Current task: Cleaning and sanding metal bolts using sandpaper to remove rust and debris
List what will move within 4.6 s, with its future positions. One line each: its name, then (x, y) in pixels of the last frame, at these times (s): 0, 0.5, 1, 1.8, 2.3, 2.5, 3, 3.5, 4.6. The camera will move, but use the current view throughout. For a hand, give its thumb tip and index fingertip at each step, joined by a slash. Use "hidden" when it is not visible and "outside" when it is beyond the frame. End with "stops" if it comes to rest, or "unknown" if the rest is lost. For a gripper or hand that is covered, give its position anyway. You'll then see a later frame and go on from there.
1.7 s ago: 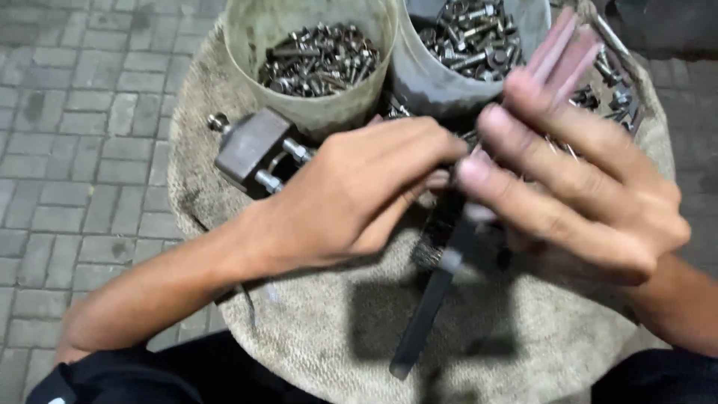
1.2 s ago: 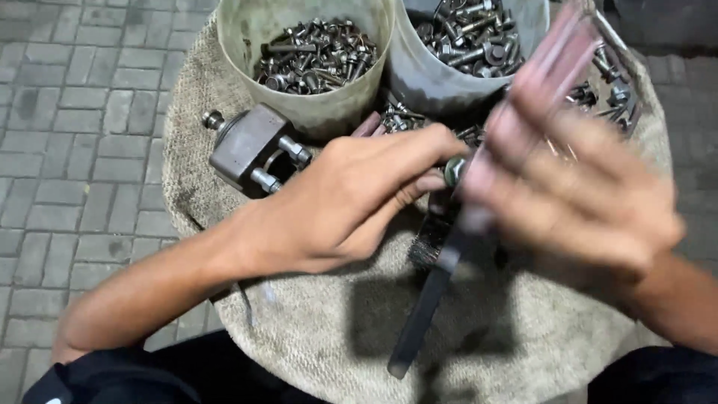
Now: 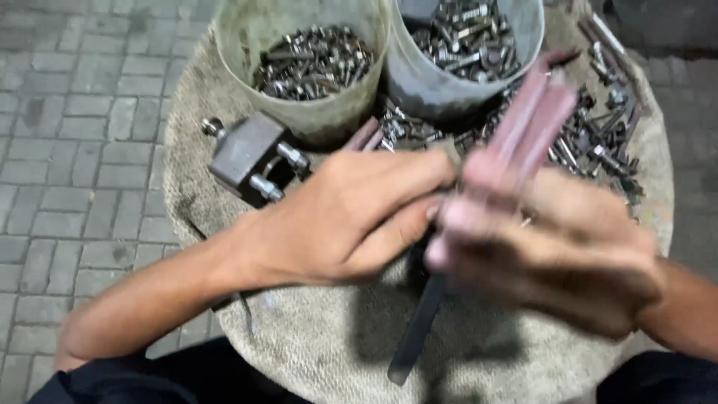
folded pink sandpaper: (514, 155) (516, 155) (526, 113) (511, 146) (560, 107) (524, 127) (536, 96) (548, 74) (509, 155)
hex flange bolt: (453, 187) (456, 186) (454, 173) (453, 185) (467, 187) (460, 185) (457, 177) (455, 176) (444, 182)
left hand: (435, 196)/(430, 211) (441, 201)/(452, 198) (434, 186)/(451, 188) (437, 200)/(447, 193) (442, 201)/(461, 181) (443, 202)/(460, 184) (441, 194)/(452, 182) (436, 185)/(454, 173) (438, 198)/(462, 185)
right hand: (499, 174)/(464, 187) (490, 196)/(473, 166) (500, 196)/(468, 178) (480, 199)/(477, 170) (518, 220)/(536, 156) (479, 206)/(470, 197) (484, 217)/(464, 204) (488, 214)/(457, 199) (489, 228)/(450, 215)

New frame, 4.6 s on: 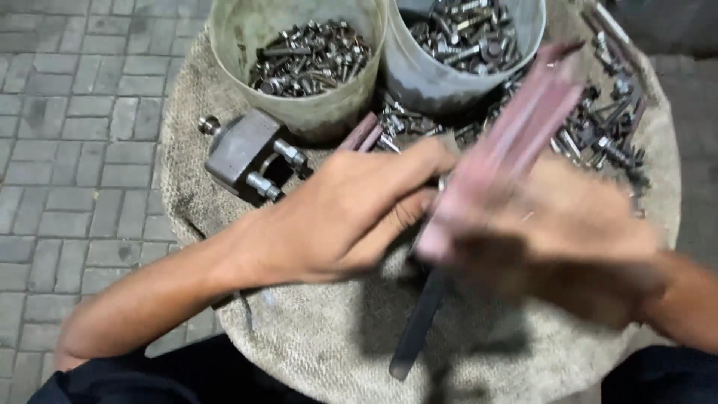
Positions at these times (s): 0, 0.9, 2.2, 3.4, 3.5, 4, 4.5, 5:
folded pink sandpaper: (507, 155) (519, 114) (500, 160) (529, 132) (533, 134) (536, 140) (535, 155) (549, 133)
hex flange bolt: (440, 183) (444, 201) (435, 212) (438, 209) (442, 208) (433, 211) stops
left hand: (434, 200)/(458, 186) (420, 192)/(457, 181) (410, 204)/(453, 186) (438, 200)/(460, 176) (438, 195)/(458, 175) (402, 182)/(456, 184) (404, 199)/(456, 185) (395, 206)/(454, 184)
right hand: (488, 229)/(448, 216) (489, 227)/(474, 193) (501, 281)/(449, 248) (507, 258)/(486, 228) (504, 242)/(472, 228) (483, 224)/(456, 235) (461, 229)/(452, 244) (470, 218)/(478, 207)

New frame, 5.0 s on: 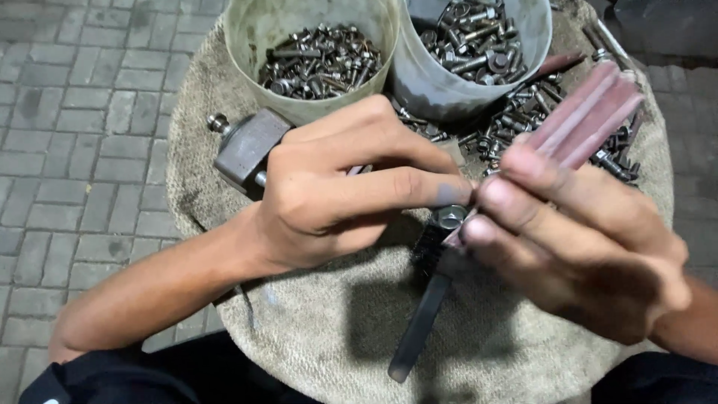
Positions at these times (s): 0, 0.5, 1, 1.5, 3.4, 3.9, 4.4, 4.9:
folded pink sandpaper: (555, 146) (526, 171) (518, 182) (587, 127) (514, 167) (587, 89) (548, 132) (559, 115)
hex flange bolt: (449, 215) (445, 220) (441, 217) (458, 214) hidden (469, 194) (453, 195) (456, 196)
left hand: (416, 210)/(467, 191) (422, 205)/(464, 191) (423, 215)/(463, 187) (421, 210)/(483, 188) (410, 212)/(459, 185) (430, 209)/(475, 162) (441, 191)/(459, 163) (431, 197)/(456, 167)
right hand: (477, 225)/(486, 214) (467, 217)/(466, 227) (504, 228)/(517, 192) (503, 246)/(521, 221) (515, 207)/(499, 184) (539, 224)/(541, 171) (516, 194)/(495, 189) (522, 222)/(492, 183)

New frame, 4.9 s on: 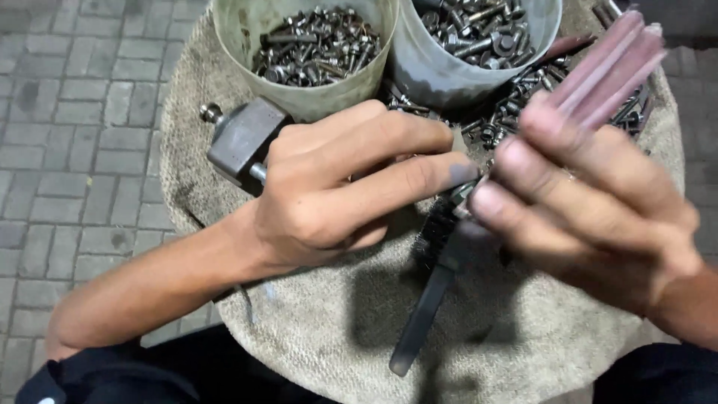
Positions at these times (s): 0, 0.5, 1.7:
folded pink sandpaper: (572, 107) (551, 139) (555, 125)
left hand: (436, 198)/(462, 163) (418, 217)/(472, 169) (451, 190)/(470, 177)
right hand: (529, 220)/(498, 179) (506, 182)/(505, 179) (532, 176)/(506, 165)

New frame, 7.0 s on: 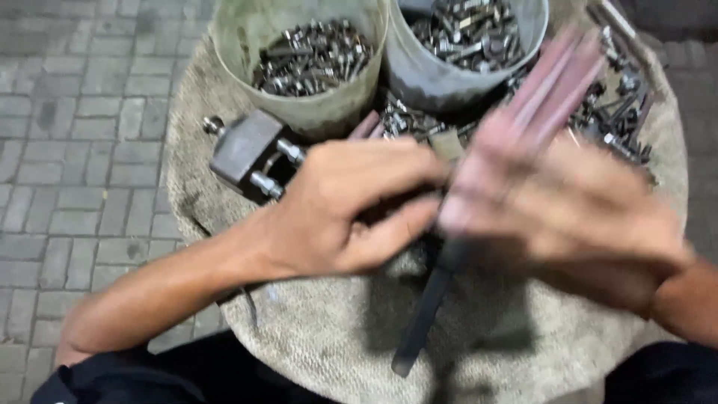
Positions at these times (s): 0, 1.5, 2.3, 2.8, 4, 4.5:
folded pink sandpaper: (522, 129) (514, 156) (580, 77) (559, 78) (538, 81) (529, 86)
hex flange bolt: hidden (445, 196) (458, 197) (456, 187) (444, 191) (444, 185)
left hand: (433, 211)/(451, 196) (440, 218)/(437, 216) (441, 213)/(443, 217) (436, 204)/(452, 187) (428, 194)/(432, 186) (430, 184)/(433, 183)
right hand: (475, 214)/(452, 208) (506, 261)/(472, 184) (543, 180)/(526, 180) (524, 228)/(505, 176) (470, 203)/(482, 165) (476, 190)/(461, 174)

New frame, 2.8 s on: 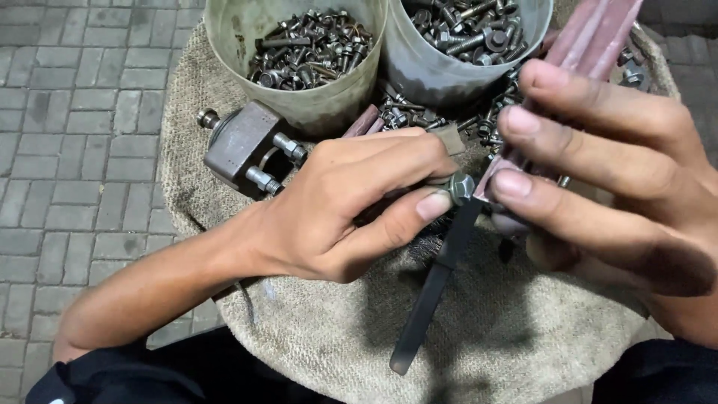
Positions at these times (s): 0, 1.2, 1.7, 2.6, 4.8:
folded pink sandpaper: (567, 73) (544, 76) (535, 82) (527, 116) (564, 101)
hex flange bolt: (459, 186) (446, 190) (446, 184) (437, 178) (441, 191)
left hand: (438, 204)/(454, 186) (429, 194)/(434, 185) (432, 184)/(435, 181) (419, 166)/(434, 154) (426, 182)/(438, 172)
right hand: (527, 228)/(509, 174) (472, 202)/(485, 163) (479, 190)/(464, 172) (470, 222)/(476, 198) (501, 218)/(477, 199)

